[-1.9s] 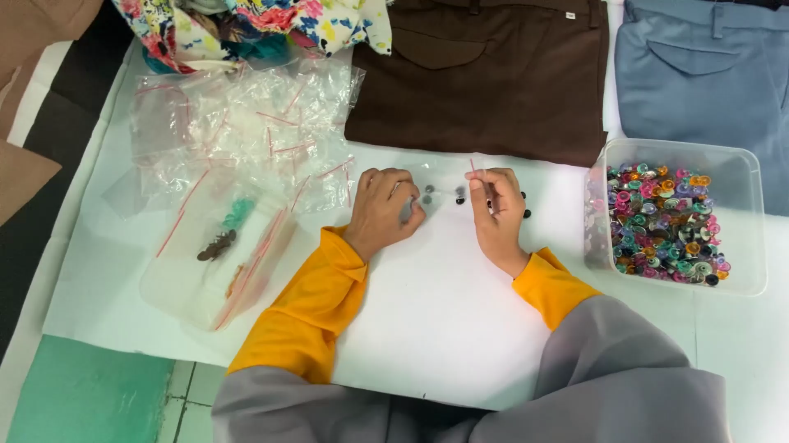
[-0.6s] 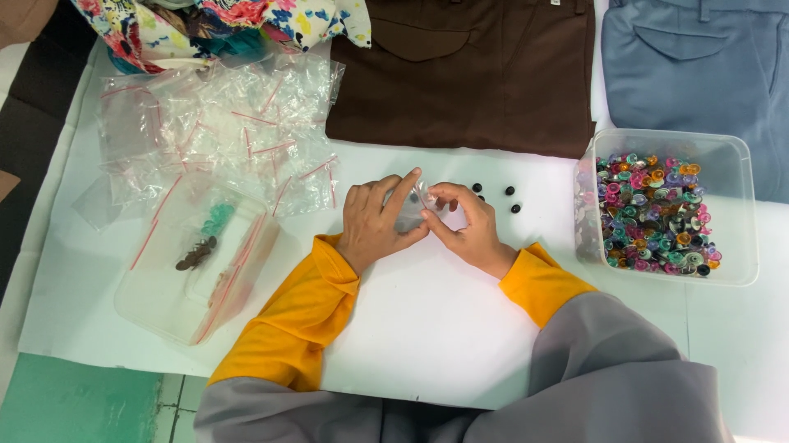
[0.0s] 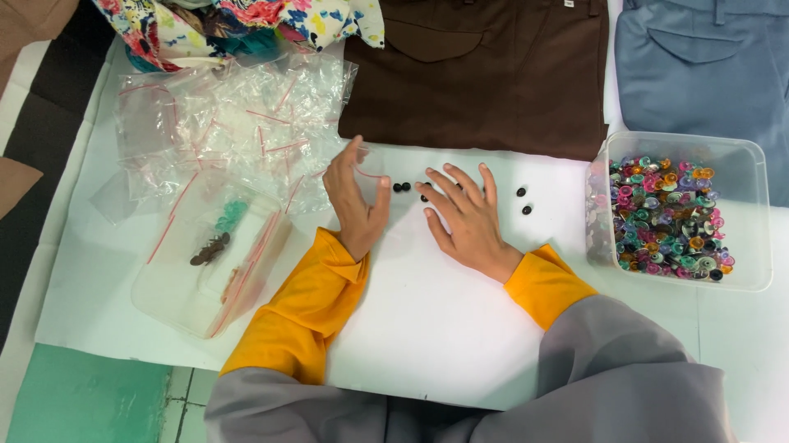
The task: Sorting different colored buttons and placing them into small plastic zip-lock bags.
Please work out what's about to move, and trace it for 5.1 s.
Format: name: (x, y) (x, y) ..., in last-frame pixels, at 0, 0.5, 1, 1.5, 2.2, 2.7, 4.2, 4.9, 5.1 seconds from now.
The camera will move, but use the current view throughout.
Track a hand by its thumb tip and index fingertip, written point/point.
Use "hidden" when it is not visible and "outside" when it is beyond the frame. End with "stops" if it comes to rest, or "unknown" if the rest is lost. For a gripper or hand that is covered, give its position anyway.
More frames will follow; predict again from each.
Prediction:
small clear zip-lock bag: (374, 170) (372, 171) (410, 218) (405, 218) (398, 207) (380, 186) (399, 190) (407, 170) (411, 178)
pair of black buttons: (402, 187) (397, 211) (446, 184) (427, 205) (404, 229) (396, 206) hidden hidden hidden
left hand: (384, 174)/(360, 139) (383, 175)/(361, 142) (407, 208)/(441, 205) (398, 202)/(424, 209) (377, 181)/(426, 181) (351, 158)/(396, 155) (380, 159)/(425, 166) (383, 143)/(425, 149) (388, 149)/(431, 156)
right hand: (426, 207)/(414, 186) (403, 217)/(395, 218) (443, 194)/(441, 188) (427, 211)/(418, 194) (441, 200)/(436, 183) (427, 206)/(413, 202) (453, 193)/(461, 163) (460, 206)/(448, 198) (470, 188)/(465, 181)

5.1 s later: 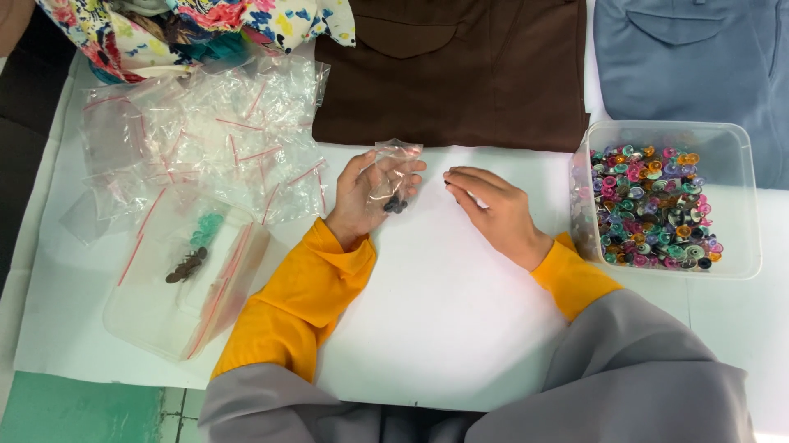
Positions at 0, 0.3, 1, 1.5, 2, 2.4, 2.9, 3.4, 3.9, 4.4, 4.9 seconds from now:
small clear zip-lock bag: (393, 178) (434, 220) (430, 223) (398, 182) (422, 197) (438, 223) (414, 198) (420, 205) (430, 224) (405, 192) (458, 165)
pair of black buttons: (448, 181) (468, 175) (446, 196) hidden hidden hidden hidden hidden hidden hidden hidden
pair of black buttons: (468, 198) (468, 198) hidden hidden (478, 173) hidden hidden hidden hidden hidden hidden
pair of black buttons: (506, 196) (506, 196) (506, 196) (506, 196) (506, 196) (494, 197) (482, 197) (471, 198) (439, 204) hidden hidden
left hand: (368, 150)/(413, 155) (414, 191)/(460, 202) (417, 199)/(454, 206) (364, 161)/(410, 151) (402, 179)/(435, 169) (425, 209)/(461, 202) (384, 170)/(432, 167) (394, 176)/(442, 177) (420, 214)/(452, 207) (369, 170)/(413, 165) (436, 201)/(441, 174)
right hand: (452, 186)/(446, 180) (470, 184)/(474, 169) (451, 201)/(448, 198) (456, 210)/(450, 194) (478, 176)/(476, 165) (461, 197)/(449, 192) (492, 193)/(487, 161) (470, 201)/(468, 196) (447, 208)/(435, 195) (444, 207)/(450, 172) (455, 189)/(452, 189)

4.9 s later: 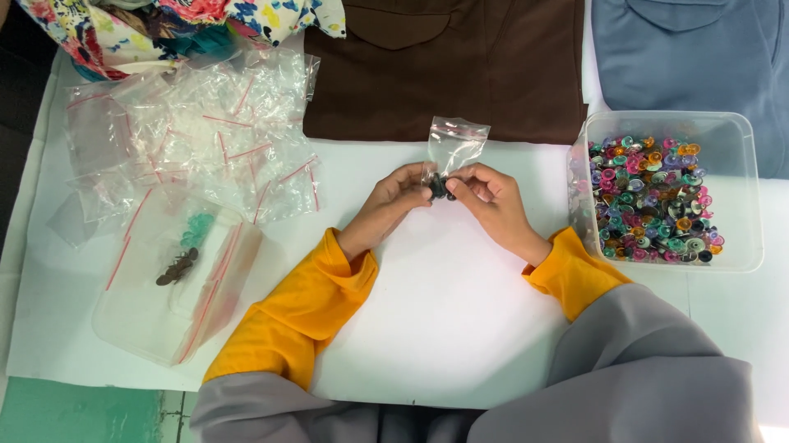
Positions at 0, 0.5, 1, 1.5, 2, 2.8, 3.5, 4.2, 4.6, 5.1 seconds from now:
small clear zip-lock bag: (452, 156) (448, 155) (457, 158) (457, 167) (452, 158) (436, 170) (436, 178) (440, 167) stops
left hand: (430, 194)/(435, 166) (430, 189)/(435, 186) (443, 206)/(437, 188) (444, 208)/(437, 198) (443, 205)/(435, 195) (438, 193)/(436, 186) (439, 196)/(434, 180) (440, 193)/(436, 184) stops
right hand: (450, 182)/(447, 181) (456, 180)/(446, 175) (453, 186)/(450, 178) (452, 194)/(449, 181) (455, 183)/(452, 175) (452, 195)/(447, 183) (452, 198)/(446, 188) (460, 189)/(458, 177) (455, 194)/(455, 197) (454, 187)/(452, 191)

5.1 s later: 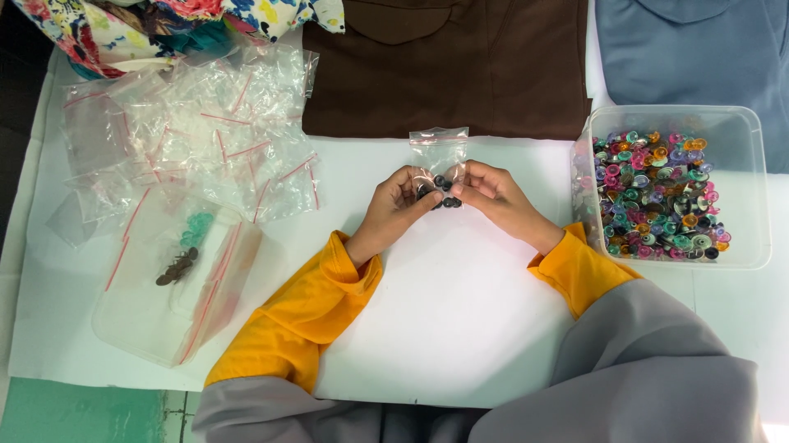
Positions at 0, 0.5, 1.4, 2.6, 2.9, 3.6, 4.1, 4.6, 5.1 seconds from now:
small clear zip-lock bag: (439, 166) (457, 163) (460, 175) (462, 178) (462, 180) (450, 163) (446, 166) (436, 164) (435, 177)
left hand: (441, 193)/(435, 185) (434, 187)/(432, 178) (441, 199)/(441, 187) (447, 205)/(436, 175) (448, 208)/(439, 178) (438, 192)/(439, 177) (440, 195)/(439, 186) (432, 187)/(429, 185) (446, 203)/(439, 185)
right hand: (452, 186)/(450, 190) (459, 173)/(452, 167) (450, 190)/(449, 182) (449, 188)/(448, 182) (448, 190)/(444, 187) (446, 204)/(444, 182) (444, 199)/(444, 185) (452, 183)/(444, 184) (451, 188)/(449, 189)

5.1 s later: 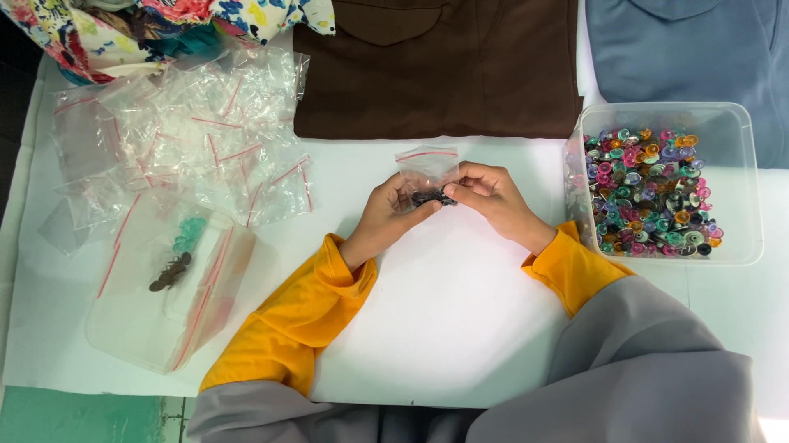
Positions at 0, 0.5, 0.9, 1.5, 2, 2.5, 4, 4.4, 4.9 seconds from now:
small clear zip-lock bag: (428, 177) (441, 172) (436, 169) (441, 173) (442, 182) (446, 176) (438, 213) (444, 220) (440, 220)
right hand: (444, 189)/(442, 190) (447, 187)/(446, 184) (445, 186)/(445, 184) (440, 188)/(440, 185) (442, 186)/(441, 183) (452, 170)/(448, 171) (446, 186)/(449, 186) (442, 196)/(443, 189) (441, 193)/(438, 188)

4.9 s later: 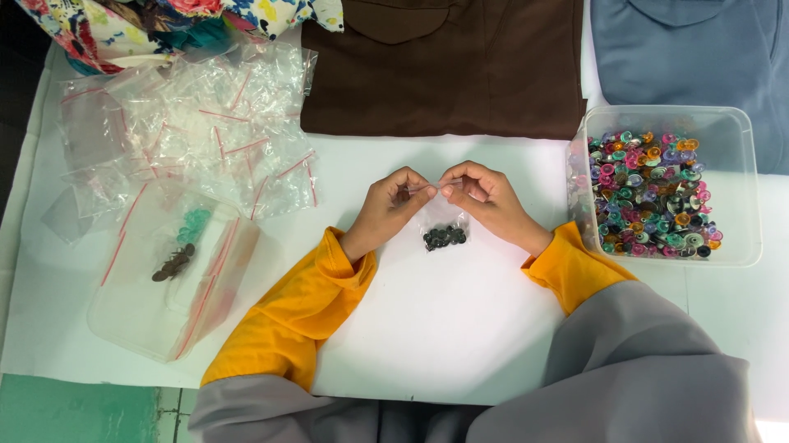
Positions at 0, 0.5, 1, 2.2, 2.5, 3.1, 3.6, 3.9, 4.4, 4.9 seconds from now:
small clear zip-lock bag: (443, 218) (438, 215) (419, 210) (136, 278) (146, 275) (149, 280) (159, 276) stops
left hand: (433, 191)/(431, 192) (428, 185)/(426, 185) (407, 212)/(403, 203) (99, 312)/(92, 314) (114, 305)/(100, 303) (99, 304)/(87, 307) (107, 314)/(63, 300) (276, 298)/(263, 293) (322, 244)/(315, 232) (446, 230)/(456, 203)
right hand: (444, 190)/(441, 185) (443, 184)/(440, 185) (417, 208)/(411, 202) (116, 269)/(97, 264) (123, 265)/(118, 265) (128, 261)/(117, 262) (106, 273)/(82, 262) (230, 245)/(230, 241) (327, 237)/(321, 223) (471, 223)/(470, 207)

